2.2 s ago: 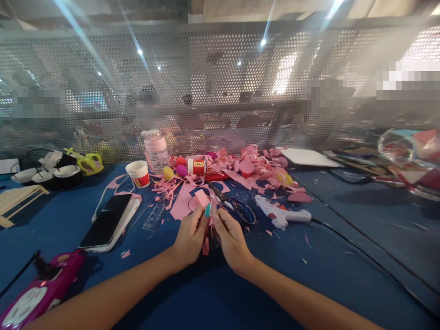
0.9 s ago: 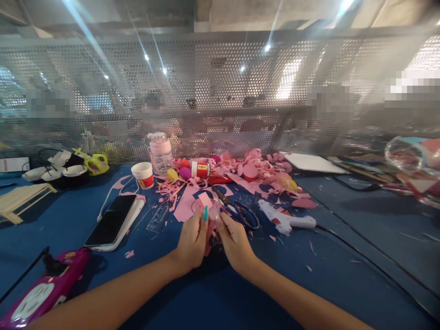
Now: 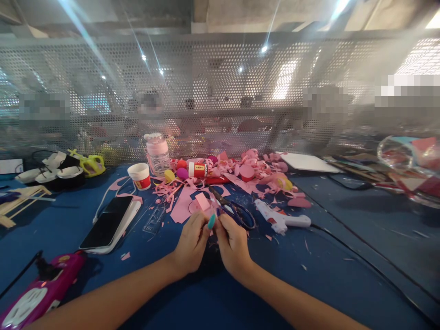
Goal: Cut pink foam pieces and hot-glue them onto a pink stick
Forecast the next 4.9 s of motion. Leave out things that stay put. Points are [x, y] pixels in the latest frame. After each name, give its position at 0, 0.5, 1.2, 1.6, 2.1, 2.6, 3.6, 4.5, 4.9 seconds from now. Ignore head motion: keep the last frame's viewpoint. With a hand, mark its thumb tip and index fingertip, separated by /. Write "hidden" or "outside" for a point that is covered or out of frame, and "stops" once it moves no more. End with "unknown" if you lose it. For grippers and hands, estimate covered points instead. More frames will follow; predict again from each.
pink foam strip roll: [212, 227] [206, 220] [211, 217] [213, 217] [210, 231] [215, 220] [205, 218] [207, 214] [208, 215]
left hand: [210, 222]/[212, 231] [199, 211]/[203, 223] [203, 214]/[205, 224] [204, 217]/[205, 227] [206, 220]/[207, 229] [204, 218]/[204, 228] [204, 219]/[211, 217] [198, 216]/[206, 226] [208, 225]/[211, 225]
right hand: [217, 220]/[219, 236] [212, 222]/[208, 241] [212, 212]/[216, 226] [209, 220]/[212, 230] [212, 222]/[215, 232] [221, 217]/[209, 223] [209, 214]/[211, 226] [212, 213]/[215, 226] [212, 215]/[215, 228]

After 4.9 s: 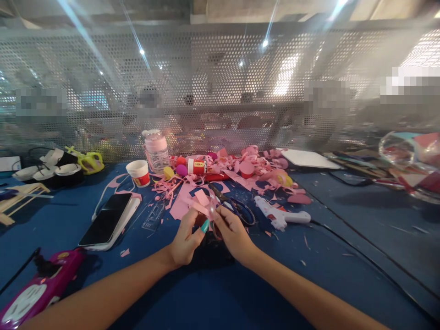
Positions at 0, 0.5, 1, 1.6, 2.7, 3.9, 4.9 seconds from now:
left hand: [207, 222]/[210, 222] [204, 210]/[205, 220] [202, 212]/[203, 222] [206, 213]/[204, 226] [201, 212]/[206, 222] [211, 216]/[210, 224] [204, 211]/[211, 214]
right hand: [211, 211]/[215, 225] [212, 213]/[212, 227] [209, 221]/[211, 224] [209, 226]/[213, 230] [212, 217]/[217, 233] [210, 221]/[214, 232] [210, 217]/[213, 232]

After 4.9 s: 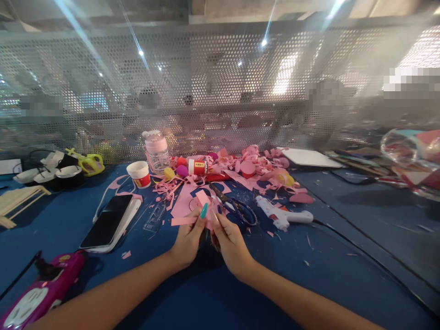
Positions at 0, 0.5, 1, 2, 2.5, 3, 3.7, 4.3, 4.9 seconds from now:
left hand: [206, 212]/[213, 215] [211, 220]/[210, 230] [211, 217]/[215, 226] [207, 215]/[210, 230] [208, 210]/[215, 210] [209, 220]/[212, 224] [215, 218]/[214, 225] [208, 213]/[211, 221] [209, 218]/[208, 229]

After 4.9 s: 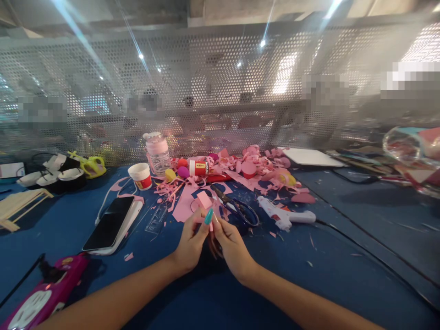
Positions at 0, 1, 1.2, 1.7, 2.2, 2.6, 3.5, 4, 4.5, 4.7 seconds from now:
left hand: [210, 219]/[210, 231] [213, 215]/[211, 229] [210, 214]/[211, 228] [210, 213]/[212, 222] [212, 216]/[211, 229] [214, 215]/[212, 226] [217, 228]/[220, 205] [215, 227]/[220, 206] [219, 229]/[224, 207] [216, 224]/[222, 208]
right hand: [212, 219]/[210, 234] [215, 217]/[218, 234] [215, 218]/[219, 234] [214, 218]/[216, 234] [210, 219]/[208, 234] [215, 216]/[215, 233] [218, 213]/[216, 232] [223, 216]/[210, 215] [212, 215]/[214, 228] [215, 214]/[215, 228]

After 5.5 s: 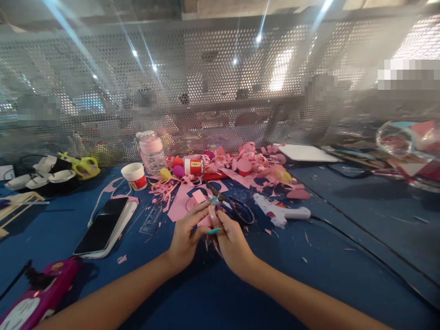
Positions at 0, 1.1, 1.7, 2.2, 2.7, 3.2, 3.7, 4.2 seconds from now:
left hand: [210, 226]/[214, 206] [214, 230]/[216, 211] [214, 229]/[216, 211] [211, 223]/[215, 225] [212, 224]/[218, 216] [211, 222]/[218, 220] [214, 224]/[221, 224] [212, 224]/[220, 223]

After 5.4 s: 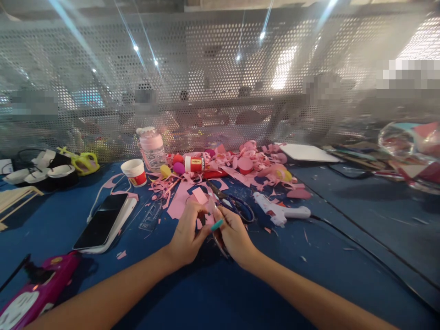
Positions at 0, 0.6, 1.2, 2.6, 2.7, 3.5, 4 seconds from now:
left hand: [211, 221]/[209, 216] [209, 219]/[208, 226] [204, 211]/[205, 222] [211, 212]/[215, 216] [212, 212]/[215, 217] [209, 211]/[213, 218] [212, 212]/[214, 221]
right hand: [213, 207]/[216, 224] [210, 210]/[217, 225] [208, 221]/[210, 218] [208, 225]/[211, 219] [210, 226]/[211, 220] [212, 218]/[215, 220] [207, 225]/[212, 220]

